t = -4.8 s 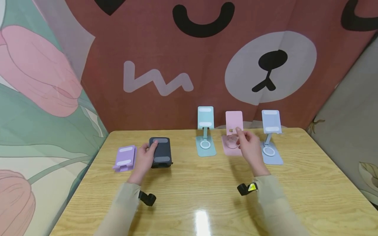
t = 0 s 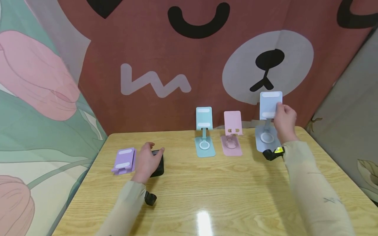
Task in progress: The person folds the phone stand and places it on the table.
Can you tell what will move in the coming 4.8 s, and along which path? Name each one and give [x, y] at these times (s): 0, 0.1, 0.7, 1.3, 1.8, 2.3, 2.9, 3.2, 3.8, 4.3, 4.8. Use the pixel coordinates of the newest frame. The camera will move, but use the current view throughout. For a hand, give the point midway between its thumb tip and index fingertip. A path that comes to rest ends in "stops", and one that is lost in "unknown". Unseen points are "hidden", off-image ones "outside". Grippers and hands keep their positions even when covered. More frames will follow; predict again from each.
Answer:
light blue phone stand: [269, 121] [268, 120] [252, 114] [234, 120] [217, 128] [205, 135] [197, 138] [195, 139] [196, 142] stops
left hand: [160, 147] [161, 147] [165, 143] [172, 141] [180, 142] [186, 143] [190, 142] [189, 144] stops
right hand: [280, 106] [278, 104] [260, 94] [242, 99] [225, 107] [214, 112] [206, 118] [204, 119] [205, 112] [204, 118] [203, 117]

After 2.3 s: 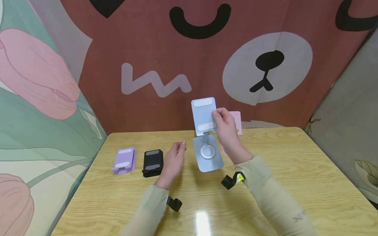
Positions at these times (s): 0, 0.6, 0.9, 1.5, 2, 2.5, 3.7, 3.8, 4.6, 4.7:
light blue phone stand: [206, 134] [197, 138] [196, 139] [197, 141] [196, 142] [196, 142] [197, 145] [197, 146] [194, 147] [194, 147]
right hand: [214, 112] [207, 118] [205, 119] [206, 112] [205, 118] [204, 117] [204, 119] [204, 120] [201, 127] [200, 128]

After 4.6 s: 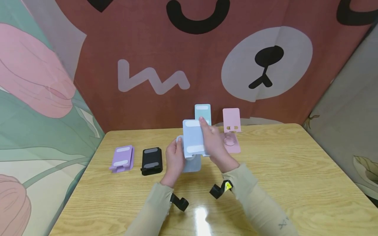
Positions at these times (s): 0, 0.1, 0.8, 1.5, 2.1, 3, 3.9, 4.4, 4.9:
light blue phone stand: [193, 145] [193, 146] [193, 147] [191, 150] [191, 153] [191, 151] [187, 151] [188, 153] [189, 154]
right hand: [199, 125] [199, 126] [199, 131] [196, 138] [197, 140] [198, 137] [193, 144] [193, 146] [193, 148]

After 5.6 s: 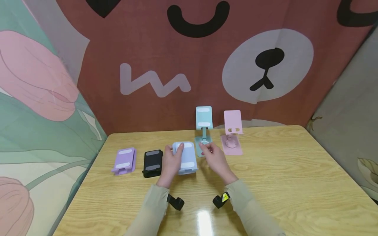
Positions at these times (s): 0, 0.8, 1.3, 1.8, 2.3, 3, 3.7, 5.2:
light blue phone stand: [185, 158] [183, 162] [182, 164] [191, 168] stops
teal phone stand: [204, 131] [204, 131] [204, 131] [204, 131] [205, 131] [206, 125] [203, 118] [198, 133]
left hand: [181, 147] [179, 151] [177, 153] [178, 155] [179, 153] [181, 144] [186, 138] [190, 138]
right hand: [202, 147] [217, 127] [214, 113] [214, 114] [212, 118] [212, 113] [210, 102] [208, 104]

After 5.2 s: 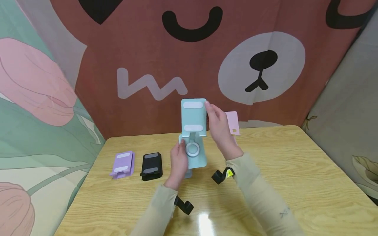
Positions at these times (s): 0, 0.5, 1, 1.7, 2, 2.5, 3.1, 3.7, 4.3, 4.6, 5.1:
teal phone stand: [194, 134] [195, 135] [194, 137] [196, 139] [196, 141] [196, 142] [195, 145] [194, 148] [193, 150] stops
right hand: [204, 106] [202, 110] [201, 112] [202, 115] [202, 118] [202, 124] [200, 130] [198, 134] [197, 139] stops

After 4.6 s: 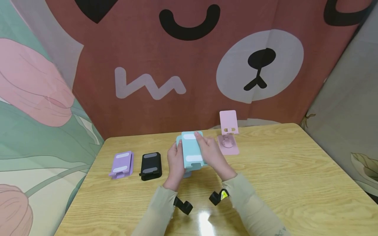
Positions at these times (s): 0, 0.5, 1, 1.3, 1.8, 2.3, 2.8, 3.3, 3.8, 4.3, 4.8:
teal phone stand: [192, 150] [191, 151] [191, 151] [193, 151] [191, 149] [191, 149] [193, 150] [194, 153] [199, 152] [205, 158] [209, 161]
left hand: [185, 140] [183, 140] [185, 139] [190, 138] [187, 138] [187, 138] [189, 140] [190, 141] [194, 145] [200, 151] [205, 156]
right hand: [196, 139] [195, 141] [196, 141] [197, 137] [199, 138] [196, 141] [198, 143] [200, 145] [204, 144] [236, 123] [244, 113]

